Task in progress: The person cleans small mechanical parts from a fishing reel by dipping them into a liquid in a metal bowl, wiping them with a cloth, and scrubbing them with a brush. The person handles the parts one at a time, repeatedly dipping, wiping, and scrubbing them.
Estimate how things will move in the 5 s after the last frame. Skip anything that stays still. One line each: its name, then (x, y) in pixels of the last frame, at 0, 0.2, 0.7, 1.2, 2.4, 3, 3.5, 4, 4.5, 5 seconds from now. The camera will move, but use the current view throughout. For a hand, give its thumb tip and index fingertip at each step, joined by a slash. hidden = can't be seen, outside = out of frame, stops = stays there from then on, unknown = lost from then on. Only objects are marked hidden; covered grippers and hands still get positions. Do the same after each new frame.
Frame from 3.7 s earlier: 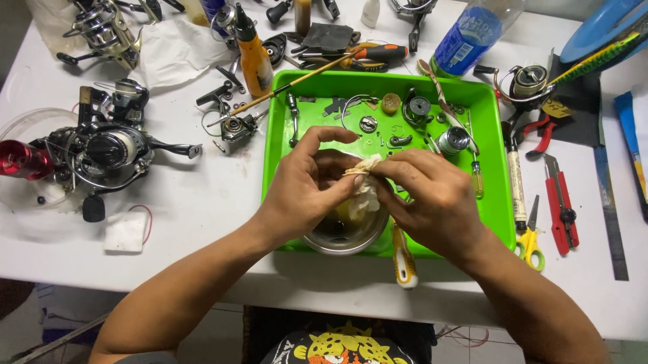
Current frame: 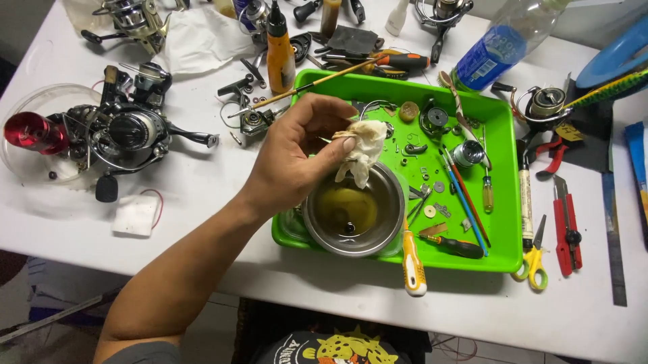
stained white cloth: (364, 149) (372, 159) (392, 165) (454, 200) (441, 191) stops
red paintbrush: (467, 197) (467, 197) (467, 197) (467, 197) (467, 197) (464, 184) (464, 185) (465, 187) (489, 159) (496, 116)
small black reel part: (348, 227) (348, 227) (348, 227) (348, 227) hidden (362, 204) stops
left hand: (356, 143)/(352, 115) (363, 155)/(361, 125) (358, 165)/(367, 132) (343, 201)/(352, 176) (354, 218)/(354, 208) (354, 212)/(360, 203) (352, 214)/(349, 207) (355, 213)/(349, 205) stops
right hand: outside/(561, 353) (489, 326)/(475, 292) (406, 174)/(403, 154) (445, 205)/(446, 192) (483, 174)/(492, 165) (465, 192)/(472, 191) (467, 188)/(474, 189) (462, 191)/(468, 191) (482, 176)/(487, 172) (500, 125)/(509, 119)

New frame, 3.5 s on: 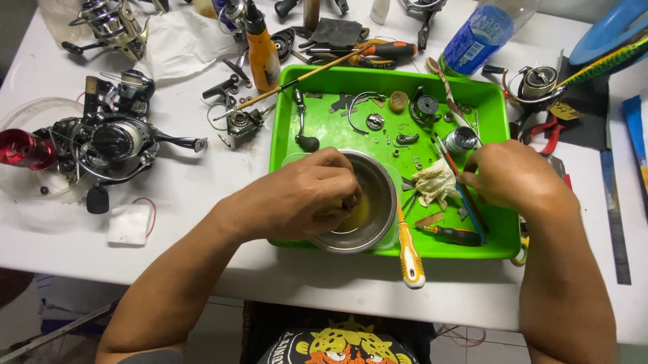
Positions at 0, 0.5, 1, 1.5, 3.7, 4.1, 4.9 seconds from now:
red paintbrush: (457, 174) (458, 176) (480, 147) (487, 101) (494, 111) stops
blue paintbrush: (465, 200) (465, 200) (465, 200) (465, 200) (465, 200) (465, 200) (518, 201)
small black reel part: (349, 204) (348, 204) (346, 203) (348, 199) (351, 202) (356, 203) (362, 195)
left hand: (343, 212)/(339, 205) (347, 210)/(339, 202) (345, 210)/(338, 201) (348, 206)/(341, 199) (350, 213)/(343, 199) (350, 213)/(357, 196) (355, 200)/(362, 188)
right hand: (463, 176)/(471, 177) (458, 180)/(465, 179) (476, 164)/(481, 159) (493, 110)/(502, 103) (492, 354)/(455, 328) (464, 190)/(482, 181) (504, 202)/(499, 179)

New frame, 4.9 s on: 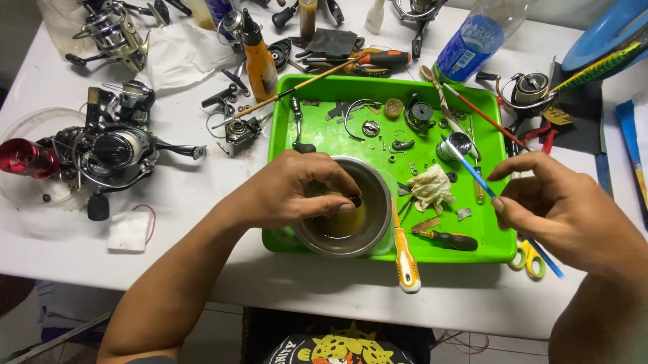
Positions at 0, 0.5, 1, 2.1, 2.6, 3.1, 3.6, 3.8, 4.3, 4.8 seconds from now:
blue paintbrush: (501, 205) (449, 202) (407, 212) (443, 212) (442, 207) (441, 211) (447, 205) (454, 196) (421, 210) (410, 222)
left hand: (348, 206)/(355, 194) (346, 209)/(346, 193) (345, 211)/(355, 198) (338, 214)/(377, 163) (338, 218)/(376, 168) (338, 216)/(377, 165) (338, 216)/(371, 170) (336, 208)/(342, 199) (342, 211)/(346, 205) (343, 201)/(333, 200)
right hand: (497, 207)/(491, 185) (431, 211)/(409, 209) (376, 222)/(374, 214) (400, 208)/(387, 204) (397, 210)/(383, 209) (397, 209)/(381, 207) (405, 203)/(388, 204) (415, 195)/(404, 199) (388, 209)/(381, 207) (376, 221)/(377, 214)

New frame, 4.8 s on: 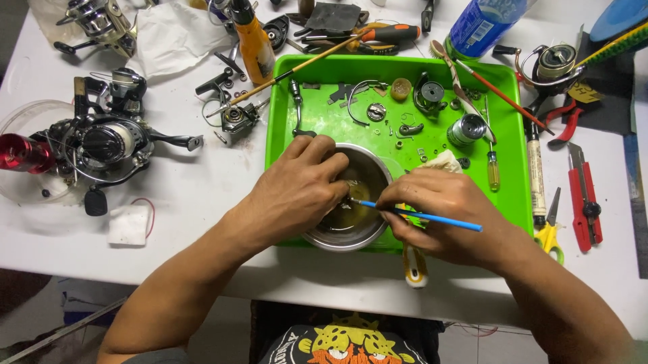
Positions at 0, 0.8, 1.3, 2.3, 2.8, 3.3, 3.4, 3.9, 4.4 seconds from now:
blue paintbrush: (417, 214) (413, 224) (414, 221) (411, 219) (409, 224) (412, 218) (412, 219) (405, 222) (405, 221)
left hand: (346, 192)/(335, 191) (341, 183)/(328, 190) (340, 181)/(327, 187) (335, 182)/(325, 186) (337, 180)/(325, 184) (343, 183)/(332, 178) (340, 182)/(335, 179) (336, 178)/(325, 183) (335, 176)/(322, 180)
right hand: (380, 214)/(382, 206) (378, 214)/(375, 207) (378, 215)/(375, 207) (380, 204)/(374, 198) (376, 213)/(371, 207) (380, 207)/(376, 202) (380, 208)/(377, 201) (372, 213)/(368, 207) (371, 210)/(369, 201)

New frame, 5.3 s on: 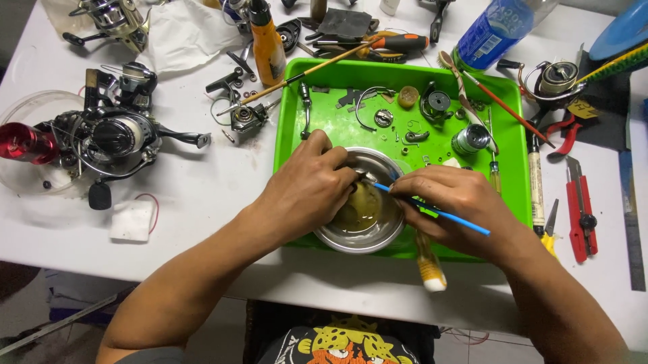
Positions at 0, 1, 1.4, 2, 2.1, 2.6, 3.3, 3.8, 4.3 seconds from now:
blue paintbrush: (427, 206) (421, 220) (430, 214) (472, 237) (471, 240) (482, 227) (482, 232) (480, 184) (478, 223)
small black reel part: (359, 177) hidden hidden (366, 180) (368, 180) (368, 186) (367, 188) (367, 183) (368, 178)
left hand: (355, 183)/(340, 186) (352, 187)/(341, 186) (352, 189)/(341, 184) (360, 177)/(362, 176) (362, 182)/(362, 179) (361, 197)/(364, 187) (361, 191)/(364, 185) (362, 189)/(367, 176) (362, 186)/(361, 175)
right hand: (397, 206)/(394, 193) (392, 212)/(386, 211) (399, 207)/(389, 204) (430, 213)/(415, 207) (432, 215)/(414, 206) (435, 211)/(425, 198) (427, 220)/(419, 212) (448, 181)/(434, 191) (425, 211)/(424, 194)

